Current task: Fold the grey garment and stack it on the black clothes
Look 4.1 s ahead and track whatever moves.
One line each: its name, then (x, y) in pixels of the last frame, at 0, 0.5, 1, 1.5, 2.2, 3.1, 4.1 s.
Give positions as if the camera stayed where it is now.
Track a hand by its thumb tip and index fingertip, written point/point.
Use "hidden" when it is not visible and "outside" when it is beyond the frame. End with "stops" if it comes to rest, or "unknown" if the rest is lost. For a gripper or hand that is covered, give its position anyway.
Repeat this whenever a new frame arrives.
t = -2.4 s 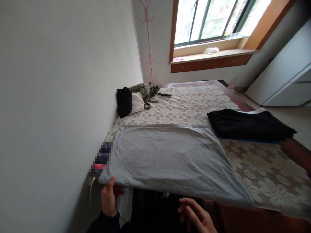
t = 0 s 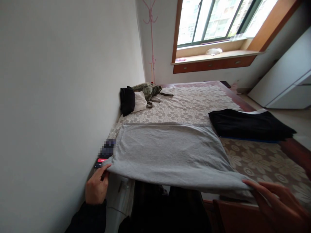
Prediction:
grey garment: (173, 155) (175, 158) (175, 159) (170, 145) (167, 145) (170, 145) (170, 145)
left hand: (109, 172)/(111, 166) (104, 175)/(110, 169) (95, 164)/(99, 161) (121, 129)/(122, 128) (125, 129)/(126, 130) (157, 142)/(159, 132) (134, 142)/(132, 132)

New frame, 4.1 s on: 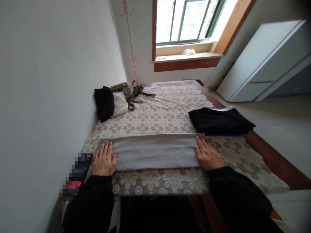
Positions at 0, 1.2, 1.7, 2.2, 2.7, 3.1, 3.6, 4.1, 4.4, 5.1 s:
grey garment: (155, 151) (155, 151) (155, 151) (153, 153) (164, 152) (175, 148) (178, 148) (180, 150) stops
left hand: (114, 154)/(110, 142) (116, 171)/(115, 163) (95, 181)/(94, 170) (99, 175)/(99, 163) (147, 149)/(133, 133) (203, 177)/(213, 168) (160, 168)/(172, 156) (157, 174)/(173, 158) (157, 172)/(169, 154) (153, 169)/(156, 152)
right hand: (197, 148)/(197, 136) (195, 148)/(196, 137) (195, 149)/(195, 138) (196, 148)/(195, 138) (221, 145)/(215, 142) (218, 142)/(209, 137) (208, 152)/(204, 139) (209, 150)/(204, 144) (210, 150)/(205, 144) (209, 151)/(208, 140)

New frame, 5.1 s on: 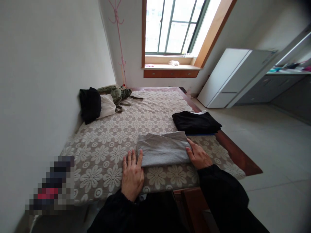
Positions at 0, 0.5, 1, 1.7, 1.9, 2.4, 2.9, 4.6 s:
grey garment: (163, 149) (163, 149) (164, 148) (172, 145) (172, 147) (170, 147) (165, 149) (201, 116)
left hand: (137, 168)/(142, 151) (138, 167)/(145, 154) (143, 169)/(147, 160) (176, 169)/(179, 158) (179, 171)/(182, 163) (160, 157)/(153, 150) (142, 145)/(135, 141) (183, 123)/(176, 114)
right hand: (188, 148)/(187, 139) (186, 151)/(186, 145) (184, 150)/(185, 145) (184, 149)/(188, 141) stops

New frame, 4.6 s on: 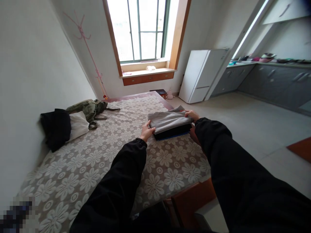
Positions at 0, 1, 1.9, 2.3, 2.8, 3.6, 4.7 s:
black T-shirt with marbled panel: (56, 128) (56, 128) (56, 128) (56, 128) (56, 127) (131, 173) (128, 180)
left hand: (156, 129)/(150, 121) (155, 129)/(152, 122) (154, 132)/(155, 125) (91, 136)/(91, 130) (52, 141)/(48, 141) (129, 220)/(135, 205) (138, 203)/(144, 190)

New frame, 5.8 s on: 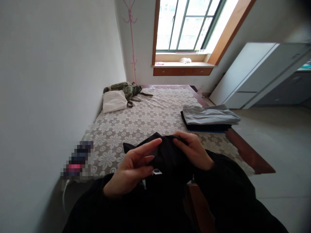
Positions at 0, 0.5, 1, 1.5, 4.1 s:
black T-shirt with marbled panel: (163, 155) (163, 162) (166, 164) (166, 162) (159, 165)
left hand: (156, 170)/(160, 141) (155, 159)/(158, 138) (162, 172)/(159, 141) (142, 163)/(143, 160) outside/(12, 12)
right hand: (171, 140)/(170, 146) (170, 147)/(166, 131) (169, 145)/(164, 135) (191, 124)/(185, 119) outside/(289, 35)

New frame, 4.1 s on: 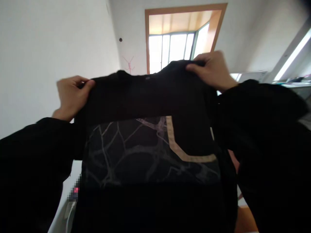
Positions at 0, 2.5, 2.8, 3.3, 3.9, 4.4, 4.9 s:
black T-shirt with marbled panel: (151, 152) (160, 165) (160, 165) (155, 150) (150, 153) (130, 136) (139, 148)
right hand: (187, 65)/(191, 69) (310, 151)/(301, 156) (238, 139)/(244, 143) (245, 140)/(244, 138) (240, 137)/(251, 130) (226, 91)/(209, 97) (199, 139)/(189, 130)

